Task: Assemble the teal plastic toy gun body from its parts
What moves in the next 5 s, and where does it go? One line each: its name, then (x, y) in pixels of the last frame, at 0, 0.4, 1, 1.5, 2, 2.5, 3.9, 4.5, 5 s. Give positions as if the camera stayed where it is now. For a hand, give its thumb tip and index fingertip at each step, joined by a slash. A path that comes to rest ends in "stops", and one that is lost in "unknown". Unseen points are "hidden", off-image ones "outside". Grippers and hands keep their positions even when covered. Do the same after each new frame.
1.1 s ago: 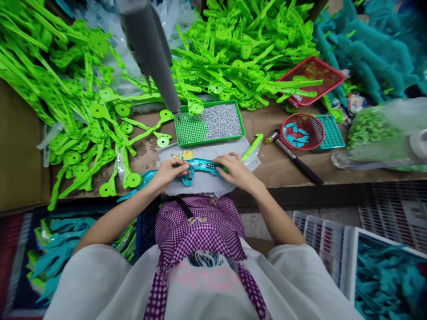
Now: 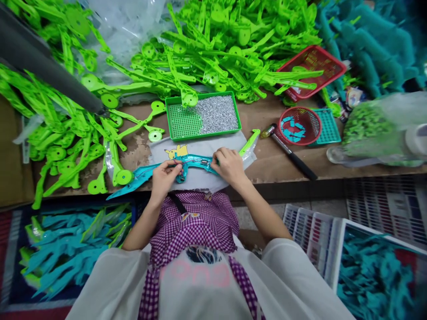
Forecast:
left hand: (183, 165)/(180, 164) (179, 164)/(177, 158) (176, 164)/(176, 158) (182, 178)/(192, 178) (183, 163)/(185, 162) (179, 167)/(182, 163) (184, 169)/(183, 165) (183, 169)/(186, 167) (185, 170)/(188, 169)
right hand: (215, 158)/(212, 160) (214, 166)/(210, 164) (175, 172)/(171, 168) (174, 154)/(176, 159) (184, 178)/(185, 168) (184, 158)/(181, 155) (188, 169)/(184, 165) (188, 161)/(187, 162) (184, 158)/(187, 161)

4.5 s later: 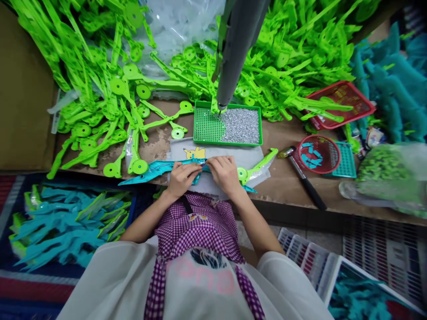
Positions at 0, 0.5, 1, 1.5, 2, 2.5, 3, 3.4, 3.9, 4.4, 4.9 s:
left hand: (200, 170)/(202, 168) (201, 171)/(203, 170) (202, 170)/(203, 169) (202, 170)/(202, 169) (202, 168)/(202, 170) (201, 164)/(204, 157) (203, 162)/(202, 159) (203, 162)/(202, 158) (204, 164)/(213, 162) (204, 162)/(211, 168) (204, 164)/(211, 168)
right hand: (206, 163)/(203, 163) (202, 159)/(202, 162) (203, 160)/(203, 164) (203, 160)/(202, 162) (203, 162)/(204, 162) (205, 162)/(205, 161) (237, 132)/(229, 126) (205, 177)/(201, 168) (229, 173)/(223, 169) (220, 173)/(218, 169) (223, 178)/(220, 169)

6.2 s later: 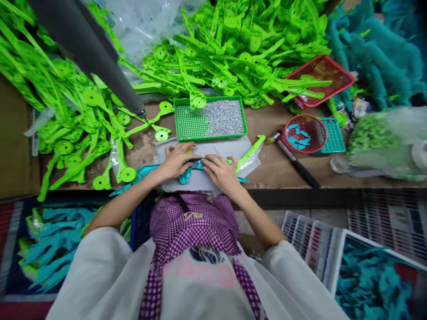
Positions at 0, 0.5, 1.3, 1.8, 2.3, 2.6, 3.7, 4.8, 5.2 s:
teal toy body cover shell: hidden hidden hidden hidden hidden (417, 9) (233, 160) (306, 146) (260, 121)
left hand: (192, 163)/(201, 159) (193, 163)/(195, 160) (191, 162)/(191, 161) (190, 159)/(189, 159) (184, 164)/(186, 161) (187, 163)/(187, 160) (191, 161)/(191, 160) (237, 206)/(234, 168) (206, 165)/(208, 162)
right hand: (206, 167)/(202, 161) (198, 163)/(197, 163) (200, 173)/(193, 165) (364, 72)/(350, 66) unknown

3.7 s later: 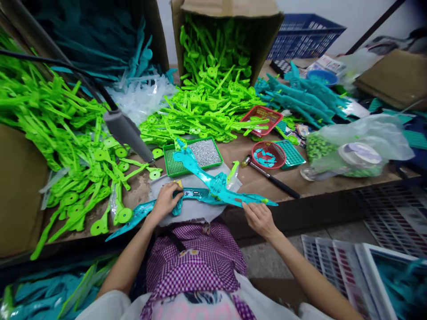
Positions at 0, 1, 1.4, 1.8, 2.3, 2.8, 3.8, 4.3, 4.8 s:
teal toy body shell with green limbs: (177, 197) (173, 201) (173, 201) (173, 201) (173, 201) (171, 208) (176, 206) (175, 204) (176, 201)
teal toy body cover shell: (218, 185) (252, 162) (222, 152) (220, 163) (236, 169) (195, 203) (173, 202) (173, 199) (174, 195)
left hand: (181, 192)/(182, 191) (220, 221)/(213, 188) (191, 191)/(193, 189) (194, 208)/(199, 210) (202, 226)/(214, 226) (123, 238)/(115, 231) (117, 234)/(115, 228) (118, 231)/(115, 227) (119, 231)/(116, 227)
right hand: (245, 208)/(237, 203) (219, 200)/(223, 202) (225, 178)/(224, 173) (238, 171)/(211, 157) unknown

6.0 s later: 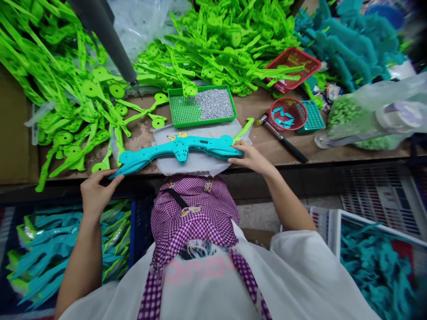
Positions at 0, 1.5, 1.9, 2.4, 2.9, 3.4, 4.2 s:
left hand: (122, 174)/(117, 170) (171, 152)/(171, 146) (172, 152)/(171, 146) (173, 153)/(172, 146) (172, 154)/(172, 147) (171, 155)/(172, 148) (167, 156)/(168, 148)
right hand: (228, 159)/(226, 150) (231, 156)/(232, 155) (229, 156)/(230, 153) (230, 158)/(229, 151) (228, 158)/(230, 151) (217, 166)/(211, 152) (182, 163)/(171, 155)

